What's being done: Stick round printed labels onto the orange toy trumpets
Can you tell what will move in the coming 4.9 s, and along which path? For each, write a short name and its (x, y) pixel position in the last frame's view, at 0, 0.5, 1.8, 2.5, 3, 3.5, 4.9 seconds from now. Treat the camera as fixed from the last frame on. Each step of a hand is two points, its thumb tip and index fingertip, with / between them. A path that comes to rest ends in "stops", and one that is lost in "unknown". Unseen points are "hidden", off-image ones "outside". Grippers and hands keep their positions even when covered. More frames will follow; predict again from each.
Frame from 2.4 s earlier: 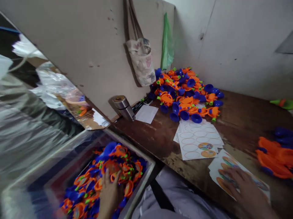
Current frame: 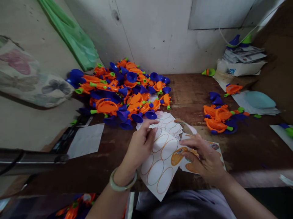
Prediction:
nearly empty label sheet: (160, 163) (161, 165) (174, 160) (160, 128) (155, 121) stops
orange toy trumpet with blue bell: (134, 108) (134, 108) (134, 108) (134, 108) (134, 108) (128, 113) (157, 143)
oval cartoon picture label: (189, 128) (189, 143) (187, 145) (197, 154) (197, 131) (197, 111) (185, 112)
oval orange label: (177, 157) (176, 157) (178, 151) hidden hidden (182, 111) (164, 143)
left hand: (156, 129)/(159, 124) (157, 129)/(159, 128) (161, 125)/(161, 125) (171, 130)/(171, 128) (155, 120)/(160, 116) (125, 125)/(127, 116) (166, 157)/(154, 131)
right hand: (185, 152)/(185, 137) (185, 155)/(179, 152) (189, 151)/(178, 152) (194, 160)/(195, 155) (189, 152)/(188, 146) (184, 137)/(203, 114) (170, 137)/(194, 112)

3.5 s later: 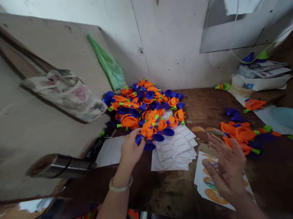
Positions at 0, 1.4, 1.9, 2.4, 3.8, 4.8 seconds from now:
orange toy trumpet with blue bell: (147, 130) (179, 166) (179, 161) (179, 161) (177, 162) (178, 163)
oval cartoon picture label: (214, 132) (202, 133) (199, 133) (197, 132) (196, 131) (184, 172)
oval orange label: (200, 132) (184, 164) (184, 164) (183, 164) (180, 166) hidden
left hand: (144, 140)/(146, 131) (186, 180)/(173, 151) (182, 166)/(171, 150) (181, 165)/(171, 151) (177, 166)/(168, 154) (179, 175)/(170, 152)
right hand: (202, 158)/(222, 139) (189, 158)/(212, 135) (189, 158)/(208, 134) (189, 156)/(205, 132) (186, 153)/(204, 132) (187, 161)/(190, 158)

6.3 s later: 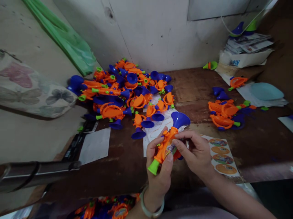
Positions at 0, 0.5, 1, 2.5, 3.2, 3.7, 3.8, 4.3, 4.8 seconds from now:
full sheet of oval labels: (217, 156) (217, 156) (208, 154) (194, 156) (187, 150) (192, 170) (189, 160) (183, 154) (183, 151)
orange toy trumpet with blue bell: (167, 145) (165, 146) (141, 160) (127, 166) stops
oval cartoon picture label: (170, 149) (171, 145) (147, 156) hidden hidden hidden hidden hidden hidden
oval cartoon picture label: hidden hidden hidden (177, 163) hidden hidden hidden hidden (189, 150)
left hand: (168, 153)/(162, 141) (167, 154)/(158, 143) (147, 165)/(142, 155) (185, 160)/(180, 147) (184, 159)/(183, 159) (187, 164)/(180, 162) (178, 156)/(172, 155) (178, 153)/(169, 139) (184, 151)/(172, 133)
right hand: (174, 139)/(173, 140) (176, 136)/(179, 125) (194, 139)/(193, 132) (206, 161)/(201, 148) (197, 153)/(192, 144) (195, 165)/(186, 166) (191, 172)/(183, 175) (187, 154)/(183, 141) (198, 158)/(188, 162)

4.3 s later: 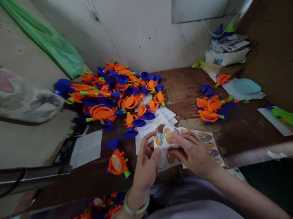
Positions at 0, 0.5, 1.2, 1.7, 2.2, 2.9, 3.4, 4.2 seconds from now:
full sheet of oval labels: (167, 145) (168, 143) (163, 127) stops
orange toy trumpet with blue bell: (130, 120) (130, 120) (125, 127) (165, 149) (163, 147) (159, 144) (158, 144) (157, 143)
oval cartoon picture label: hidden (174, 142) (183, 119) (190, 101) (213, 100) (193, 106) (185, 108) (179, 110)
oval orange label: (171, 157) hidden hidden (175, 106) (179, 128) (167, 144) (166, 145) (165, 146)
left hand: (163, 145)/(157, 134) (168, 143)/(160, 129) (120, 131)/(123, 130) (145, 187)/(145, 151) unknown
right hand: (172, 146)/(166, 133) (183, 149)/(172, 152) (181, 153)/(182, 143) (165, 136)/(192, 107) (178, 132)/(212, 109) (167, 145)/(196, 113) (164, 145)/(187, 114) (163, 145)/(182, 114)

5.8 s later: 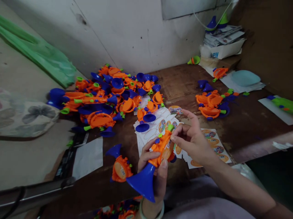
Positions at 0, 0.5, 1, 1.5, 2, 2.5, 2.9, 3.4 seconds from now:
orange toy trumpet with blue bell: (160, 150) (159, 151) (159, 150) (172, 133) (158, 149) (157, 148) (156, 146) (154, 146)
oval cartoon picture label: (176, 110) (177, 105) (171, 115) (205, 100) (169, 153) (164, 149) (163, 149) (162, 152)
oval orange label: (167, 153) (163, 153) (163, 152) (174, 136) hidden hidden hidden hidden
left hand: (163, 159)/(158, 157) (161, 156)/(155, 156) (161, 152)/(149, 144) (165, 154)/(159, 146) (161, 156)/(152, 140) (166, 159)/(158, 149) (159, 157)/(157, 148) (157, 157)/(154, 149)
right hand: (170, 138)/(180, 113) (169, 133)/(184, 108) (169, 136)/(175, 118) (182, 130)/(195, 113) (167, 145)/(172, 143) (162, 151)/(171, 142) (161, 152)/(169, 143) (164, 148)/(165, 145)

